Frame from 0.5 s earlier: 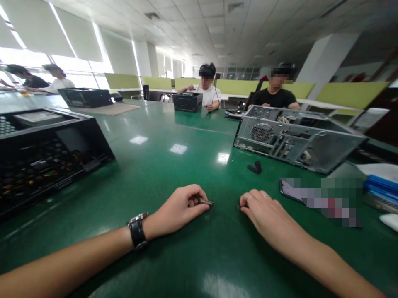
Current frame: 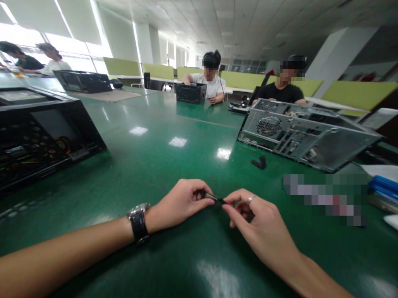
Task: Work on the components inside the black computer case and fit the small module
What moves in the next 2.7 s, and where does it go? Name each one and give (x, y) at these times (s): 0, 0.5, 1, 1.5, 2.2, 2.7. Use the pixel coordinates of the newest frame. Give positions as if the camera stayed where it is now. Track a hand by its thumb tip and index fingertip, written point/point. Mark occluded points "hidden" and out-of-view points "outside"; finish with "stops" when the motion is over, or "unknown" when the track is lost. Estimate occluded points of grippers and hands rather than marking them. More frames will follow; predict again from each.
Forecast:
right hand: (226, 204)/(225, 206) (227, 207)/(224, 209) (224, 205)/(223, 208) (221, 205)/(218, 209) (230, 208)/(226, 209) (221, 209)/(215, 211)

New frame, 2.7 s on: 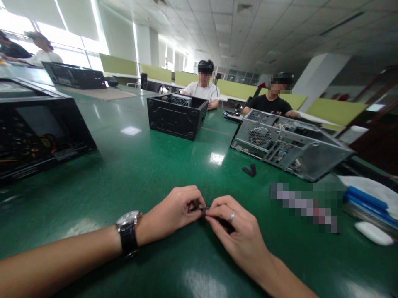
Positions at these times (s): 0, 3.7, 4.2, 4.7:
black computer case with blue fan: (177, 116) hidden (38, 137) (25, 115)
small square silver module: (200, 209) (278, 213) (244, 212) (218, 212)
left hand: (203, 210)/(202, 212) (85, 293)/(180, 233) unknown
right hand: (213, 216)/(207, 218) (320, 190)/(280, 194) (134, 133)/(139, 134) (215, 219)/(213, 213)

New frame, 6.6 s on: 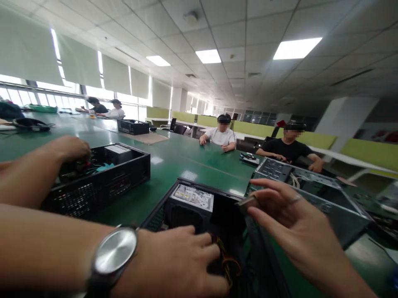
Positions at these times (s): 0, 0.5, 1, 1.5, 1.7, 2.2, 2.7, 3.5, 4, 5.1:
black computer case with dark fan: (199, 240) (193, 256) (193, 256) (160, 224) (169, 184) (141, 190) stops
small square silver module: (247, 201) (276, 217) (304, 232) (223, 212) (217, 192) (239, 273) (230, 267) (227, 266) (225, 267) (225, 269)
thin black scraper tool: (243, 251) (243, 251) (243, 251) (243, 251) (243, 251) (243, 251) (243, 251) (245, 276) (241, 281) (237, 276)
left hand: outside/(222, 287) (140, 296)/outside (172, 272)/(209, 255) (176, 251)/(214, 265) (179, 188)/(202, 195) (239, 277)/(235, 276) (231, 273)/(231, 272) (227, 273)/(227, 269) (225, 275)/(226, 273) (228, 274)/(230, 275)
right hand: (250, 210)/(251, 191) (192, 253)/(194, 249) (286, 240)/(289, 241) (212, 195)/(213, 193) (210, 187)/(211, 186) (249, 284)/(242, 270) outside (248, 282)/(240, 275) (250, 291)/(237, 280) (245, 288)/(235, 276)

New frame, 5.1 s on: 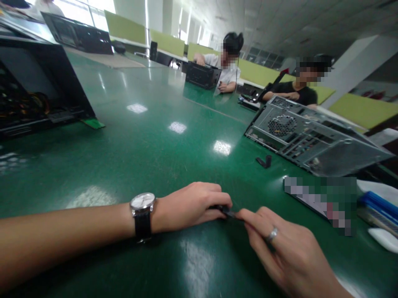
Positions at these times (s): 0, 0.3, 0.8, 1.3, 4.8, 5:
black computer case with blue fan: (203, 75) (203, 75) (203, 75) (203, 75) (104, 131) (101, 41)
small square silver module: (223, 209) (219, 204) (224, 204) (228, 206) (216, 130) (197, 113)
thin black scraper tool: (240, 218) (256, 205) (255, 207) (247, 197) stops
left hand: (227, 215)/(229, 215) (222, 209)/(229, 210) (223, 210)/(229, 210) (228, 220)/(242, 185) (99, 160)/(143, 126) (127, 78)/(150, 43)
right hand: (250, 228)/(236, 217) (262, 210)/(254, 200) (252, 209)/(246, 195) (233, 210)/(229, 209) (190, 92)/(196, 93) (189, 100)/(191, 105)

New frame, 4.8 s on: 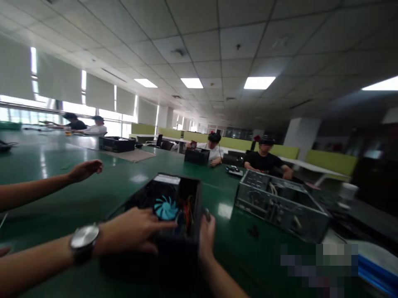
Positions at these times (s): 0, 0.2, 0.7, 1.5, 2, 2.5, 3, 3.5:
black computer case with blue fan: (160, 228) (162, 189) (139, 205) stops
small square silver module: (207, 215) (196, 202) (223, 265) (217, 257) (219, 262) (221, 265) stops
thin black scraper tool: (249, 272) (249, 272) (249, 272) (249, 272) outside (231, 295) (232, 292) (232, 291)
left hand: (153, 244)/(174, 222) (165, 195)/(176, 181) (227, 267)/(225, 259) (220, 254)/(221, 251) (221, 258)/(223, 256) (225, 265)/(227, 264) (223, 261)/(225, 260) (223, 260)/(225, 260)
right hand: (192, 197)/(195, 194) (191, 196)/(192, 197) (231, 264)/(226, 257) (247, 271)/(244, 258) (229, 283)/(228, 290) (223, 279)/(225, 277) (227, 277)/(233, 282) (226, 276)/(234, 285)

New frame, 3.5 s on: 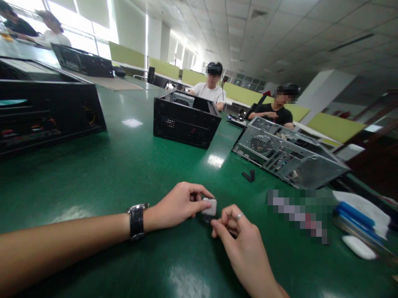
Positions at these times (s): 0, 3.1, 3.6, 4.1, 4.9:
black computer case with dark fan: (186, 119) (186, 119) (145, 129) (95, 141) (32, 101)
small square silver module: (209, 207) hidden hidden hidden (222, 207)
thin black scraper tool: (215, 222) hidden hidden (274, 202) (261, 191)
right hand: (214, 218)/(222, 227) (47, 241)/(86, 264) unknown

